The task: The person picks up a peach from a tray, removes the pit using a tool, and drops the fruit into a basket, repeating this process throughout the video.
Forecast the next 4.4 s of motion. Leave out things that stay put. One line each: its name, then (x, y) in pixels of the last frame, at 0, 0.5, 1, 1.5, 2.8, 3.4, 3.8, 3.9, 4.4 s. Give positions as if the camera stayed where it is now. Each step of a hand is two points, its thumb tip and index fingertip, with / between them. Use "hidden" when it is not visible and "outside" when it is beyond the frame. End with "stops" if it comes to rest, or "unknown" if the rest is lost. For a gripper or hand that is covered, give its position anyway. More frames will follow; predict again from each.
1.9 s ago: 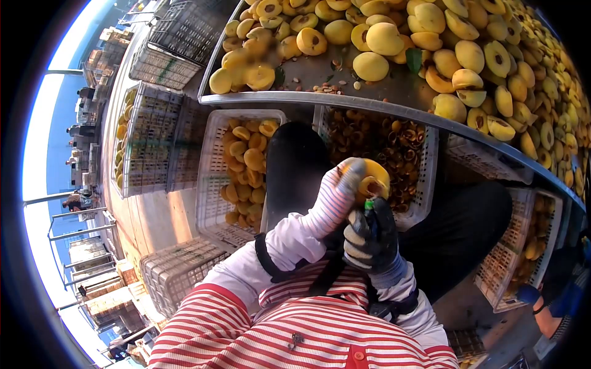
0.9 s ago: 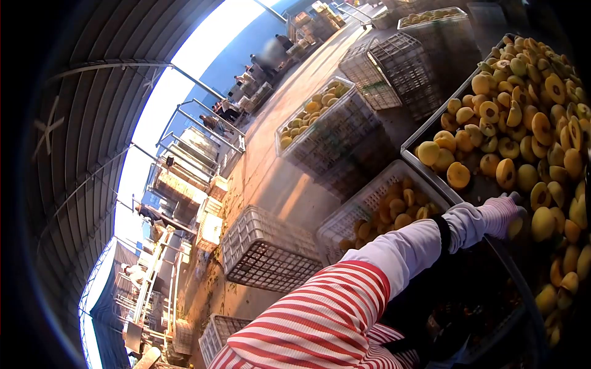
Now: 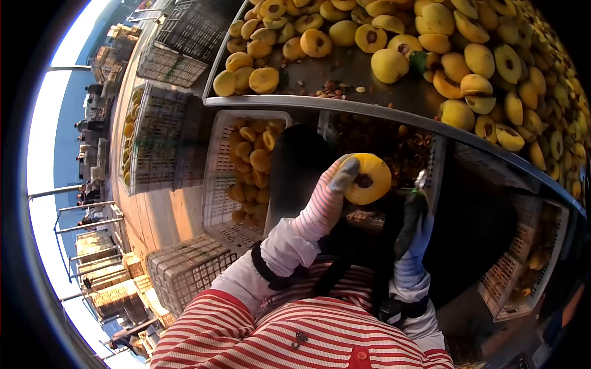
green-handled pitting tool: (417, 190) (387, 206) (409, 198) (386, 210) (390, 220) (378, 205) (392, 184) (406, 183) (396, 197)
yellow peach half: (364, 178) (390, 182) (367, 184) (379, 185) (397, 193) (250, 143) hidden hidden hidden
yellow peach half: (389, 65) (389, 65) (389, 65) (389, 65) (389, 65) (389, 65) (399, 60) (406, 75) (400, 169)
left hand: (355, 160)/(370, 158) (385, 172)/(388, 158) (370, 172)/(374, 164) (379, 183)/(376, 163) (403, 193)/(405, 177) (263, 147)/(248, 132) (408, 80)/(391, 55) (418, 86)/(408, 65) (406, 160)/(406, 145)
right hand: (393, 210)/(401, 194) (373, 218)/(380, 203) (384, 209)/(393, 190) (373, 224)/(387, 203) (393, 216)/(372, 236) (386, 206)/(369, 225) (398, 191)/(376, 205) (405, 191)/(384, 201) (384, 208)/(392, 194)

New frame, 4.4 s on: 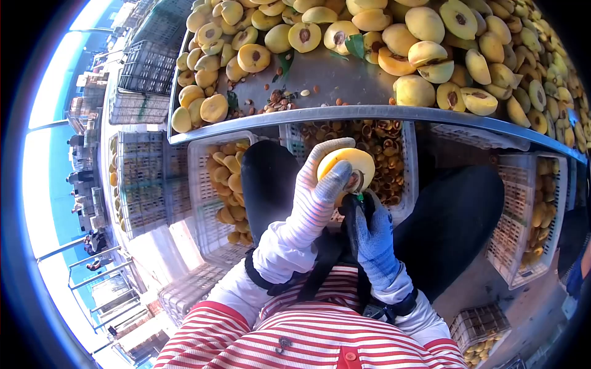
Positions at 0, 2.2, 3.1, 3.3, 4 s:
green-handled pitting tool: (359, 196) (362, 175) (374, 180) (367, 184) (356, 203)
left hand: (347, 163)/(350, 143) outside (329, 167)/(340, 157) (316, 170)/(335, 164) (321, 171)/(346, 159)
right hand: (348, 211)/(354, 194) (366, 179)/(349, 189) (351, 190)/(352, 178) (344, 196)/(347, 183) (346, 221)/(348, 203)

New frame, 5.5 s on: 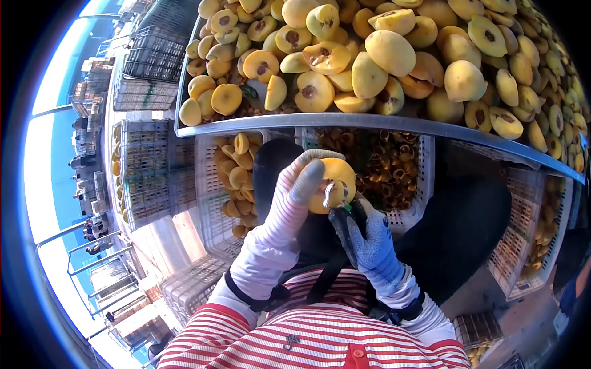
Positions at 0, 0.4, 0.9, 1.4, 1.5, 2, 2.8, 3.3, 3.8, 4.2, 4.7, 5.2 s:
green-handled pitting tool: (344, 207) (350, 213) (395, 206) (375, 225) (378, 237) (367, 228) (375, 237) (358, 229) (375, 190) (358, 208) (357, 215) (369, 219)
yellow peach half: (331, 184) (336, 199) (349, 212) (356, 217) (356, 217) (354, 223) (366, 231) (223, 166) hidden hidden hidden hidden
pale yellow peach half: (275, 92) (275, 92) (275, 92) (275, 92) (275, 92) (275, 92) (275, 92) (275, 92) (276, 94) (348, 189) (346, 202) (359, 209)
left hand: (318, 159)/(335, 153) (331, 179)/(344, 170) (339, 215)/(346, 185) (365, 212)/(363, 188) (361, 211)/(363, 189) (354, 205)/(363, 193) (376, 218)/(383, 201) (233, 171)/(221, 157) (292, 93)/(283, 77) (339, 168)/(355, 159) (346, 194)/(350, 175) (359, 201)/(366, 183)
right hand: (330, 221)/(335, 200) (344, 221)/(349, 208) (369, 219)/(376, 197) (363, 226)/(377, 213) (364, 231)/(377, 219) (364, 237)/(370, 219) (373, 245)/(350, 260) (371, 219)/(350, 246) (377, 197)/(356, 210) (349, 215)/(356, 201) (347, 233)/(353, 214) (357, 237)/(363, 221)

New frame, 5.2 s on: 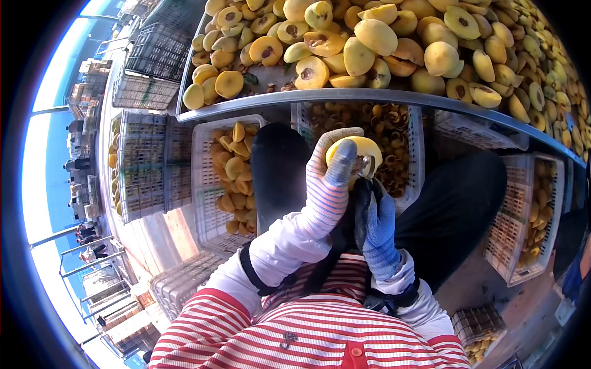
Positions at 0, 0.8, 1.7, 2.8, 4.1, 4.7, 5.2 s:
green-handled pitting tool: (366, 179) (368, 182) (298, 207) (373, 144) (370, 175) (368, 179) (372, 183)
pale yellow peach half: (356, 159) (299, 157) hidden hidden hidden hidden hidden
orange peach half: (267, 51) (267, 51) (267, 51) (341, 143) (359, 156) (352, 156) (359, 160)
left hand: (356, 143)/(360, 134) (276, 136)/(289, 136) (331, 95)/(326, 85) (335, 123)/(329, 120) (366, 148)/(360, 142) (354, 150)/(351, 140) (369, 154)/(360, 149)
right hand: (355, 199)/(360, 179) (380, 174)/(361, 199) (304, 215)/(290, 222) (347, 154)/(355, 143) (361, 195)/(363, 179) (361, 195)/(366, 177) (362, 200)/(359, 186)

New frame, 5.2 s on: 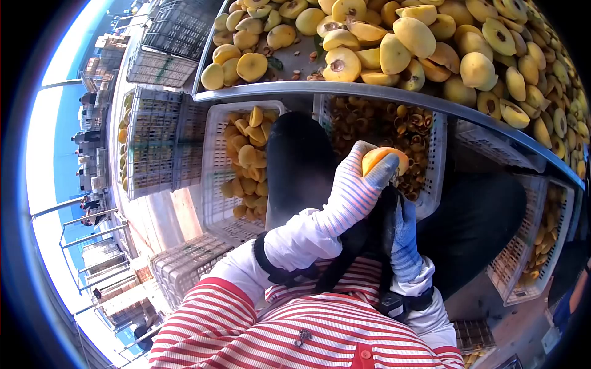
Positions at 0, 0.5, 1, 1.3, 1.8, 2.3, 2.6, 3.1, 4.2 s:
green-handled pitting tool: (392, 186) (393, 188) (396, 189) (385, 197) (363, 210) (372, 185) (324, 203) (372, 186) (385, 155)
orange peach half: (385, 163) (392, 165) (398, 173) (387, 183) (346, 203) (236, 181) hidden hidden hidden
yellow peach half: (342, 65) (342, 65) (342, 65) (342, 65) (342, 65) (342, 65) (342, 65) (342, 65) (368, 134)
left hand: (397, 160)/(388, 153) (397, 159)/(387, 153) (399, 170)/(394, 156) (385, 161)/(395, 163) (374, 174)/(379, 167) (243, 165)/(226, 158) (254, 44)/(260, 42) (358, 89)/(353, 73) (375, 123)/(366, 103)
right hand: (380, 203)/(378, 188) (373, 208)/(377, 192) (390, 189)/(370, 209) (392, 190)/(385, 214) (373, 197)/(369, 230) (375, 191)/(359, 192) (320, 224)/(316, 206) (343, 212)/(337, 198) (386, 166)/(399, 153)

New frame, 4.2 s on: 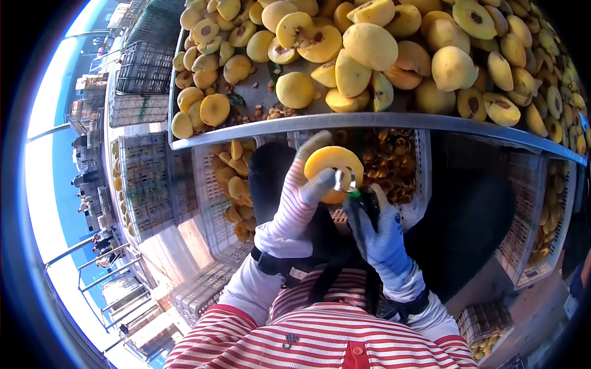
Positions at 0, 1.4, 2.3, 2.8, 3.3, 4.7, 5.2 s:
green-handled pitting tool: (353, 193) (371, 191) (446, 171) (387, 169) (356, 205) (355, 230) (362, 227)
yellow peach half: (333, 173) (230, 197) hidden hidden hidden hidden hidden
yellow peach half: (295, 89) (295, 89) (295, 89) (332, 139) (342, 190) (339, 208) (345, 218)
left hand: (333, 168)/(327, 138) (231, 191)/(221, 182) (321, 127)/(298, 111) (322, 154)/(326, 102) (337, 180)/(346, 158) (328, 194)/(341, 180) (344, 208)/(349, 186)
right hand: (355, 204)/(369, 187) (387, 183)/(361, 203) (440, 180)/(417, 181) (381, 186)/(379, 173) (350, 222)/(360, 199) (357, 238)/(366, 217) (353, 243)/(364, 219)

